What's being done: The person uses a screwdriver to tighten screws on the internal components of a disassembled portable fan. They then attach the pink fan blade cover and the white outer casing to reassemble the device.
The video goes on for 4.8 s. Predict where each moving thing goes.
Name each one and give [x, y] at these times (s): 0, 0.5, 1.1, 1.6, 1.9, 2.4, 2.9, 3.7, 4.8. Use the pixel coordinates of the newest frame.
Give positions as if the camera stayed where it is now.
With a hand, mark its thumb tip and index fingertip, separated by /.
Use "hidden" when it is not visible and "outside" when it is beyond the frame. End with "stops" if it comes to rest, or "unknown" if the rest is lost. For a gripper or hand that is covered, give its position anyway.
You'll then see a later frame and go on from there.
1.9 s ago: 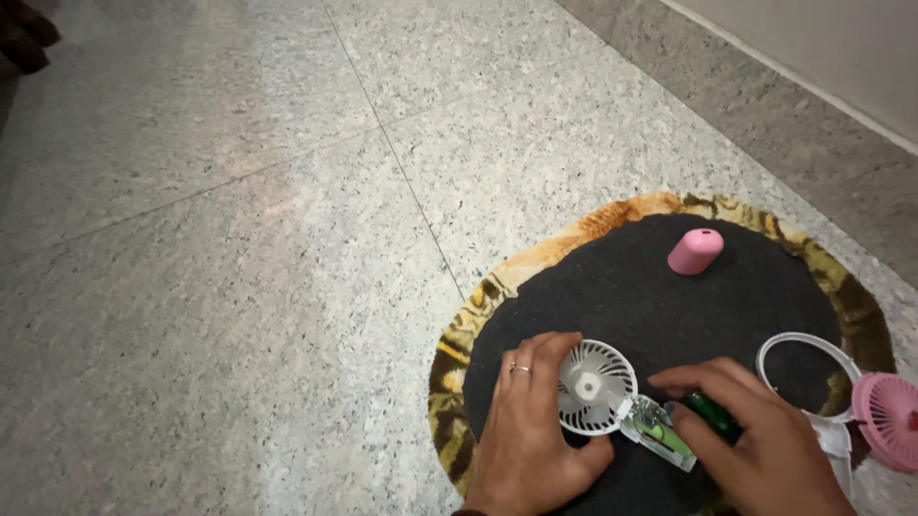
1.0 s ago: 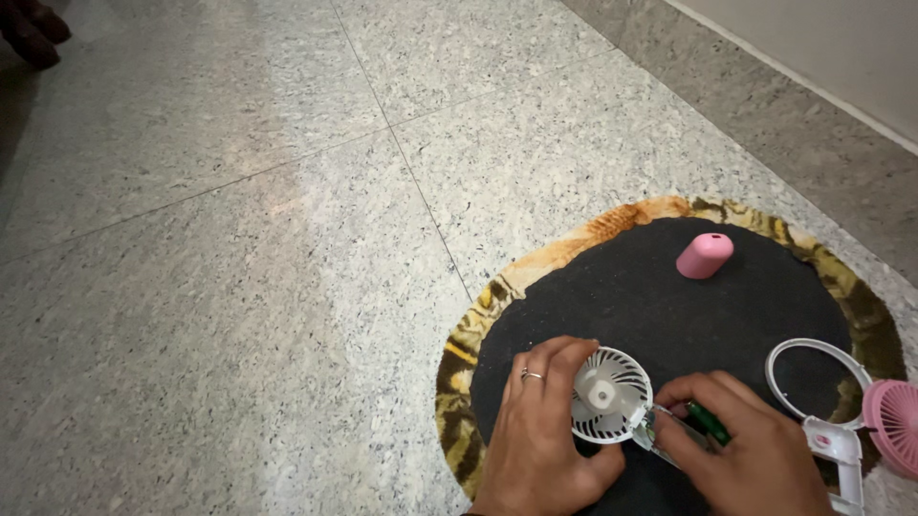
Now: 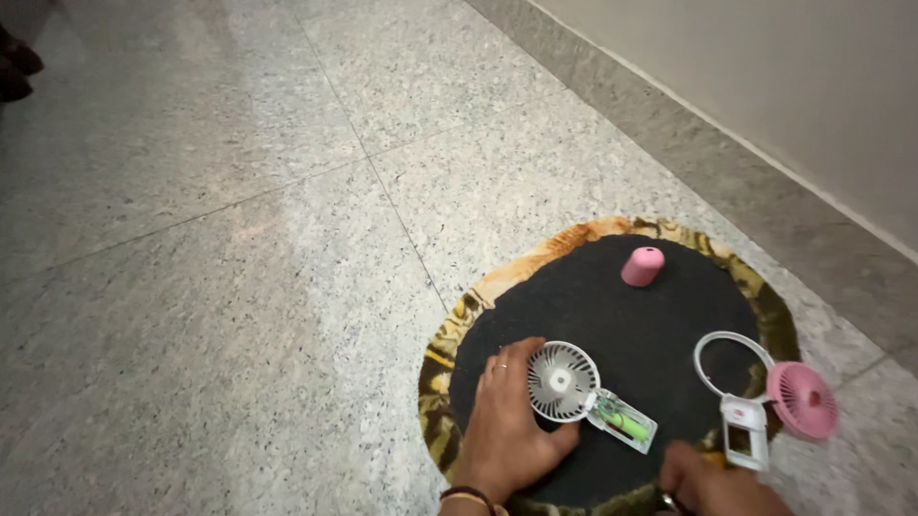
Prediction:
white ring-shaped outer casing with handle: [739, 393] [739, 393] [722, 393] [704, 367] [682, 364] [636, 380] [652, 401] [545, 442] [515, 453]
pink fan blade cover: [803, 400] [803, 400] [803, 400] [803, 400] [803, 400] [803, 400] [803, 400] [678, 359] [571, 375]
left hand: [568, 420]/[538, 343] [573, 420]/[543, 342] [576, 423]/[545, 341] [586, 420]/[547, 334] [596, 428]/[542, 328] [577, 350]/[540, 300] [565, 348]/[584, 349] [490, 370]/[516, 385] [481, 382]/[503, 399]
right hand: [681, 500]/[677, 483] [722, 454]/[737, 438] [735, 458]/[780, 417] [757, 438]/[737, 407] [725, 432]/[703, 394] [703, 430]/[679, 406] [730, 410]/[706, 419] [657, 389]/[697, 329] [563, 415]/[581, 326]

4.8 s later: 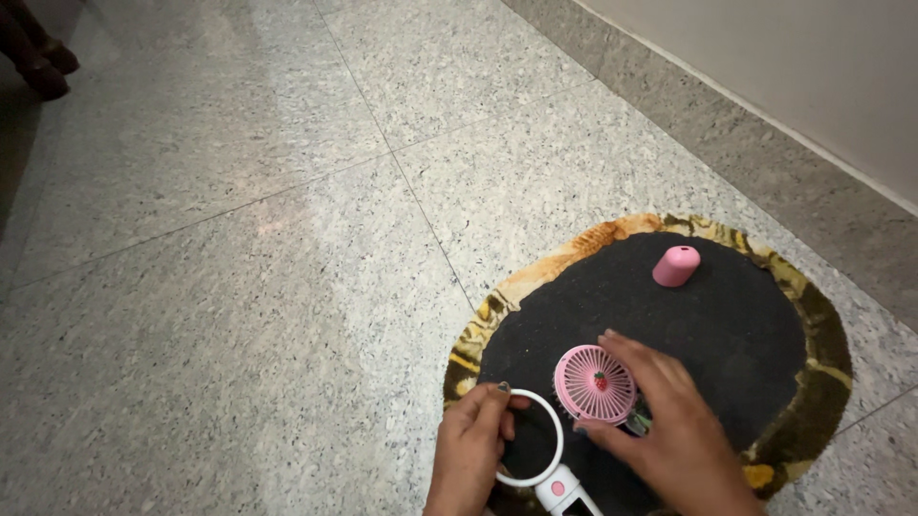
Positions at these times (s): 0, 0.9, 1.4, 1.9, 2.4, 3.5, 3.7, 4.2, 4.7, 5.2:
white fan body with green battery: [631, 420] [631, 420] [631, 420] hidden hidden [565, 403] [564, 405] [642, 428] [645, 415] [646, 410]
white ring-shaped outer casing with handle: [546, 470] [639, 391] [632, 396] [630, 399] [630, 400] [643, 389] [648, 388] [676, 381] [692, 378] [695, 377]
left hand: [502, 389]/[524, 407] [559, 359]/[561, 351] [559, 365]/[557, 355] [561, 371]/[561, 357] [561, 374]/[557, 355] [610, 445]/[561, 341] [610, 439]/[564, 338] [615, 429]/[578, 346] [634, 444]/[605, 342] [612, 437]/[602, 349]
right hand: [588, 426]/[606, 335] [625, 422]/[635, 336] [616, 427]/[624, 338] [605, 424]/[618, 337] [608, 426]/[617, 343] [627, 418]/[631, 331] [636, 421]/[635, 331] [657, 412]/[671, 324] [669, 404]/[691, 321] [668, 401]/[695, 324]

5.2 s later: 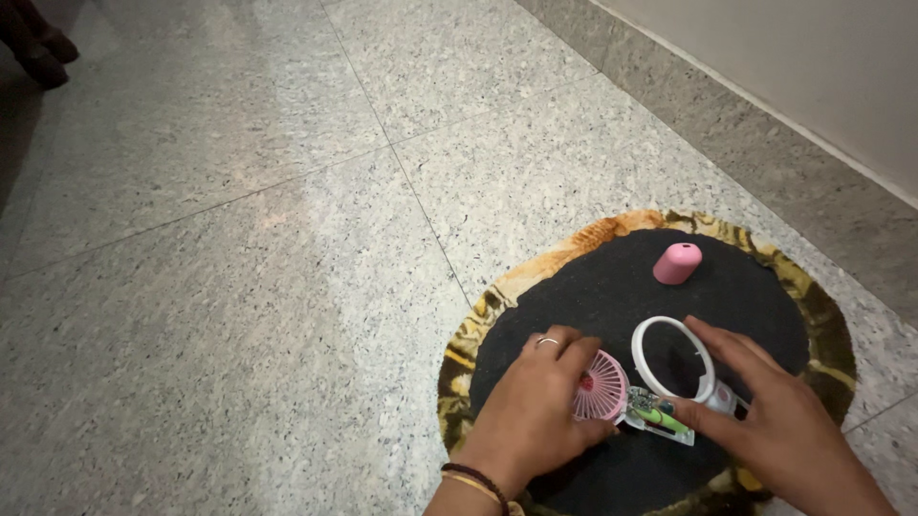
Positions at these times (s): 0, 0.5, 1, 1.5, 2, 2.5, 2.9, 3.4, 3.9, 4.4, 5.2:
white ring-shaped outer casing with handle: [691, 376] [691, 374] [690, 376] [688, 377] [690, 380] [685, 388] [700, 401] [720, 382] [732, 389] stops
left hand: [605, 435]/[597, 346] [614, 436]/[604, 348] [598, 407]/[610, 351] [594, 408]/[602, 353] [546, 357]/[551, 336] [561, 384]/[549, 355] [614, 449]/[575, 334] [602, 428]/[578, 341] [600, 434]/[579, 341] [589, 438]/[568, 347] [587, 440]/[569, 346]
right hand: [664, 400]/[693, 321] [665, 400]/[696, 323] [662, 400]/[692, 326] [660, 400]/[686, 323] [662, 403]/[688, 328] [661, 411]/[681, 334] [685, 445]/[685, 349] [698, 406]/[730, 331] [616, 430]/[596, 364] [607, 432]/[600, 364] [601, 431]/[607, 384]

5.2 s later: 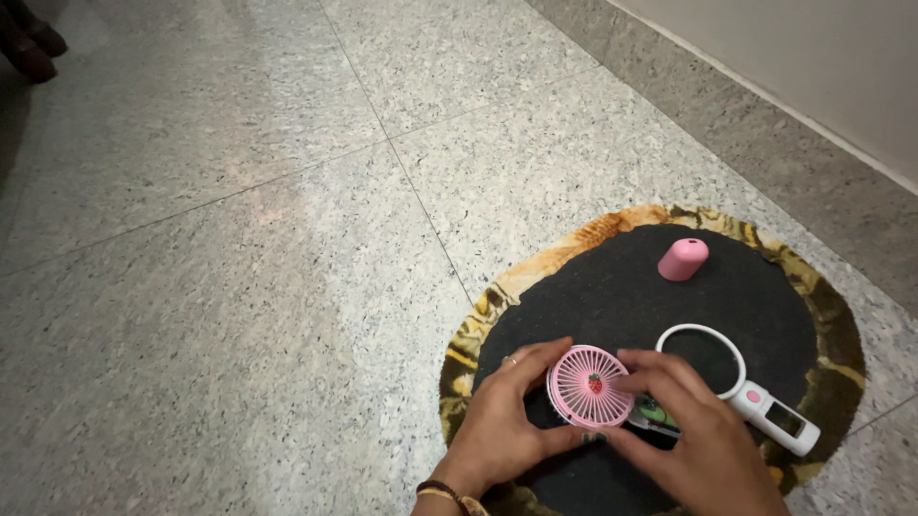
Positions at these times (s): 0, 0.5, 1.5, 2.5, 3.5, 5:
white fan body with green battery: [644, 411] [595, 412] [649, 418] stops
left hand: [590, 439]/[571, 343] [591, 441]/[572, 344] [595, 443]/[575, 343] [565, 381]/[559, 360] [566, 383]/[558, 346] [563, 382]/[567, 361]
right hand: [604, 429]/[610, 381] [615, 422]/[622, 341] [613, 439]/[610, 362] [627, 426]/[638, 335] [632, 433]/[638, 329] [612, 445]/[612, 354]

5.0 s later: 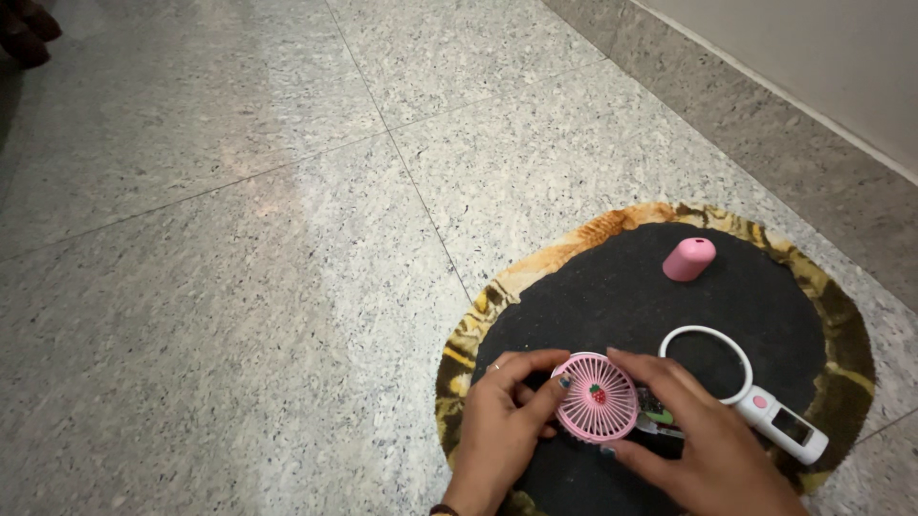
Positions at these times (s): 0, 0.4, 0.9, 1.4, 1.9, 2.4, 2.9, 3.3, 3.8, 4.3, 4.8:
white ring-shaped outer casing with handle: [743, 393] [743, 393] [744, 381] [741, 379] [747, 369] [743, 376] [713, 388] [637, 402] [624, 405] stops
pink fan blade cover: [595, 396] [599, 386] [639, 337] [654, 337] [709, 341] [716, 347] [683, 363] [610, 387] [608, 396] [601, 394] [599, 398]
left hand: [562, 383]/[567, 362] [552, 375]/[547, 345] [615, 325]/[622, 333] [634, 327]/[634, 334] [652, 327]/[663, 330] [685, 334]/[699, 338] [637, 348]/[645, 350] [567, 377]/[567, 378] [565, 399]/[549, 396] [565, 402]/[545, 394] [569, 400]/[560, 372]
right hand: [611, 449]/[613, 355] [614, 436]/[623, 344] [726, 402]/[736, 336] [708, 394]/[756, 332] [710, 392]/[759, 303] [708, 399]/[759, 306] [675, 418]/[706, 315] [617, 437]/[614, 334] [624, 453]/[602, 350] [625, 454]/[597, 347] [618, 454]/[590, 347]

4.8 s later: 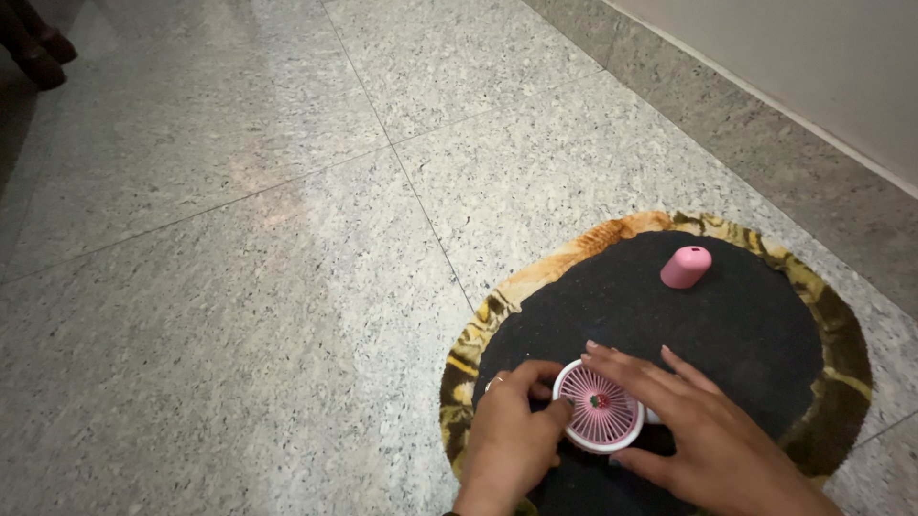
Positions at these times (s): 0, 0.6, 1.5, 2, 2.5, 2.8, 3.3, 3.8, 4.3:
white fan body with green battery: [672, 433] [632, 440] [622, 371] [630, 407] [610, 416] [628, 424] stops
white ring-shaped outer casing with handle: [620, 411] [639, 401] [620, 404] [618, 403] [635, 394] [654, 403] [690, 408] [697, 406] [689, 411]
pink fan blade cover: [598, 404] [598, 402] [573, 397] [568, 397] [590, 367] [611, 372] [669, 387] [674, 388] [676, 389]
left hand: [568, 406]/[560, 379] [568, 403]/[560, 371] [539, 368]/[551, 338] [515, 342]/[552, 354] [543, 329]/[561, 331] [551, 333]/[587, 321] [610, 353]/[636, 338] [621, 356]/[641, 337] [614, 350]/[633, 337]
right hand: [617, 460]/[589, 355] [697, 431]/[684, 367] [697, 435]/[703, 388] [693, 446]/[687, 388] [676, 456]/[672, 413] [695, 469]/[691, 421] [677, 446]/[671, 331] [680, 441]/[678, 333] [663, 437]/[662, 342]

